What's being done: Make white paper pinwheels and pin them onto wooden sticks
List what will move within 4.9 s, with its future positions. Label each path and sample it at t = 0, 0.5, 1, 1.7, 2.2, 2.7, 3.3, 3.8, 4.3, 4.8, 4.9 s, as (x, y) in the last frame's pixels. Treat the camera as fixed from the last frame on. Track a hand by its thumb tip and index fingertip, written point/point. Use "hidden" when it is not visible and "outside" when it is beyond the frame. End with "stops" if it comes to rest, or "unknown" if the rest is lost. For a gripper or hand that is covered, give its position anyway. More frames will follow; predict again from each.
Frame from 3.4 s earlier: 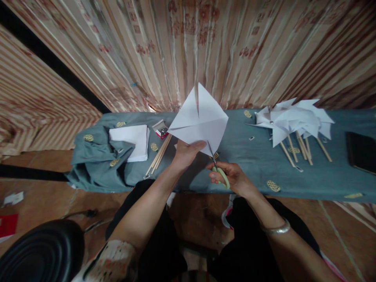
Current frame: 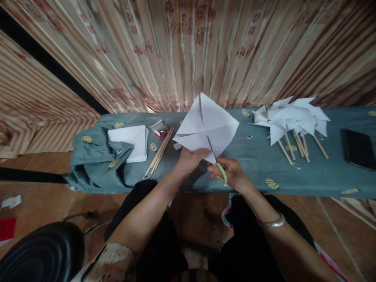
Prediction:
white paper square with diagonal cuts: (204, 129) (204, 130) (196, 124) (203, 145) (208, 143) (200, 130) (187, 115) (189, 117) stops
green-handled scissors: (217, 163) (217, 163) (214, 167) (246, 142) (239, 141) (229, 134) (206, 160) stops
left hand: (212, 152)/(206, 151) (211, 152)/(205, 148) (204, 145)/(198, 139) (194, 158)/(194, 154) (184, 140)/(195, 142) (206, 140)/(200, 136) (193, 129)/(188, 126) (194, 132)/(192, 130) (196, 134)/(194, 134) stops
right hand: (205, 169)/(212, 174) (205, 169)/(213, 175) (205, 175)/(207, 175) (232, 147)/(233, 143) (221, 145)/(225, 144) (215, 135)/(216, 135) (196, 163)/(195, 165) (196, 159)/(195, 164) (195, 159)/(196, 164) (194, 163)/(196, 164) (194, 163)/(196, 164)

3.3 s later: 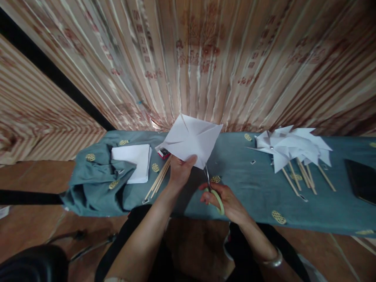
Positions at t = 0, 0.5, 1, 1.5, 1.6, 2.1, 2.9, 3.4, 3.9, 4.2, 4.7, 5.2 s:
white paper square with diagonal cuts: (193, 141) (195, 143) (198, 145) (197, 145) (197, 144) (196, 143) (198, 146) (199, 146) (201, 148) (199, 151) stops
left hand: (198, 156)/(193, 151) (200, 159)/(197, 155) (201, 160)/(199, 159) (201, 160)/(198, 159) (200, 160)/(197, 159) (199, 160)/(196, 157) (202, 163)/(198, 162) (202, 163)/(198, 162) (203, 166)/(200, 166) (204, 165)/(200, 162) (204, 163)/(197, 158) (206, 166)/(201, 163)

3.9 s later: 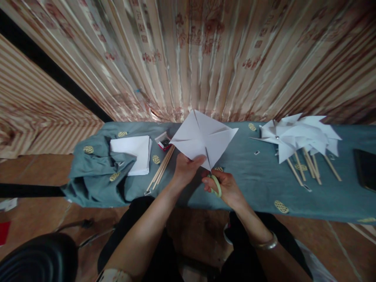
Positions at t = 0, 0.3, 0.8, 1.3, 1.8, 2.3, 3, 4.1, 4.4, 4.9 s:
white paper square with diagonal cuts: (203, 139) (201, 141) (201, 141) (203, 142) (206, 141) (206, 141) (206, 142) (188, 138) (208, 160) (217, 170)
green-handled scissors: (212, 175) (213, 176) (213, 176) (214, 175) (216, 176) (216, 176) (215, 176) (227, 185) (252, 171) (259, 167)
left hand: (206, 157)/(202, 158) (206, 156)/(202, 153) (206, 154)/(199, 149) (208, 157)/(203, 154) (209, 159)/(203, 154) (210, 159)/(203, 154) (211, 159)/(204, 155) (196, 152)/(185, 139) (211, 175)/(203, 163) (201, 173)/(196, 157)
right hand: (200, 179)/(204, 181) (199, 180)/(204, 181) (199, 182)/(202, 179) (201, 182)/(205, 180) (202, 183)/(203, 168) (202, 182)/(204, 168) (203, 181)/(206, 171) (214, 191)/(217, 177) (247, 175)/(263, 162) (259, 167)/(258, 161)

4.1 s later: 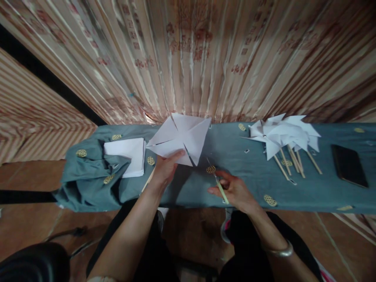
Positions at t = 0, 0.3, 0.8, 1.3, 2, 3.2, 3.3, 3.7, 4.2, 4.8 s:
white paper square with diagonal cuts: (181, 139) (202, 159) (211, 170) stops
green-handled scissors: (218, 181) (241, 168) (247, 163) stops
green and white glue stick: hidden hidden (186, 154) (186, 154) (186, 154) (186, 154) (187, 153) (218, 170) (215, 162) (233, 161)
white glue stick cap: hidden hidden (176, 160) (176, 160) (176, 160) (176, 159) (176, 158) (201, 175) (199, 167) (180, 166)
left hand: (188, 151)/(178, 140) (204, 173)/(197, 162) (194, 172)/(190, 157) (202, 190)/(203, 175) (201, 192)/(203, 176) (179, 161)/(181, 155) (182, 160)/(183, 154) (204, 180)/(206, 171) (201, 173)/(200, 162) (178, 169)/(182, 161)
right hand: (208, 188)/(210, 176) (239, 172)/(253, 159) (249, 164)/(248, 159) (205, 175)/(206, 161) (221, 164)/(225, 151) (202, 165)/(200, 155) (201, 165)/(200, 156) (215, 168)/(214, 167) (212, 160)/(212, 162) (227, 158)/(228, 162)

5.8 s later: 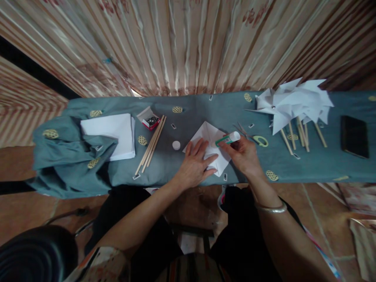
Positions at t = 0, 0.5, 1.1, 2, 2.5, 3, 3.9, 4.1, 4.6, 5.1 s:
green and white glue stick: (227, 139) (223, 139) (219, 139) (217, 142) (219, 143) (221, 141) (221, 138) (221, 138) (220, 138) (218, 138)
right hand: (219, 143)/(221, 143) (215, 142)/(220, 142) (211, 143)/(215, 142) (211, 146)/(213, 143) (213, 147)/(215, 144) (215, 146)/(218, 144) (215, 143)/(218, 141) (215, 143)/(218, 140) (214, 143)/(217, 141) (212, 144)/(215, 142)

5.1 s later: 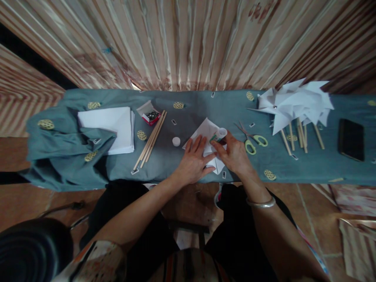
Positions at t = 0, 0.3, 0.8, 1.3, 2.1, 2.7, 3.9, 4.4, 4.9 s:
green and white glue stick: (219, 136) (217, 137) (217, 139) (218, 141) (221, 140) (220, 136) (239, 124) (223, 133) (211, 137)
white glue stick cap: (176, 142) (176, 142) (176, 142) (176, 142) (176, 142) (176, 142) (176, 142) (180, 137) (187, 139)
left hand: (214, 169)/(215, 155) (214, 170)/(214, 156) (214, 169)/(215, 155) (214, 170)/(214, 155) (213, 169)/(216, 154) (215, 169)/(216, 154) (205, 158)/(207, 142) (183, 141)/(181, 132) (191, 145)/(188, 134)
right hand: (212, 142)/(215, 139) (211, 142)/(214, 140) (212, 144)/(213, 140) (213, 146)/(214, 144) (216, 145)/(217, 141) (214, 142)/(216, 139) (237, 125)/(235, 125) (225, 130)/(223, 132) (211, 138)/(211, 134)

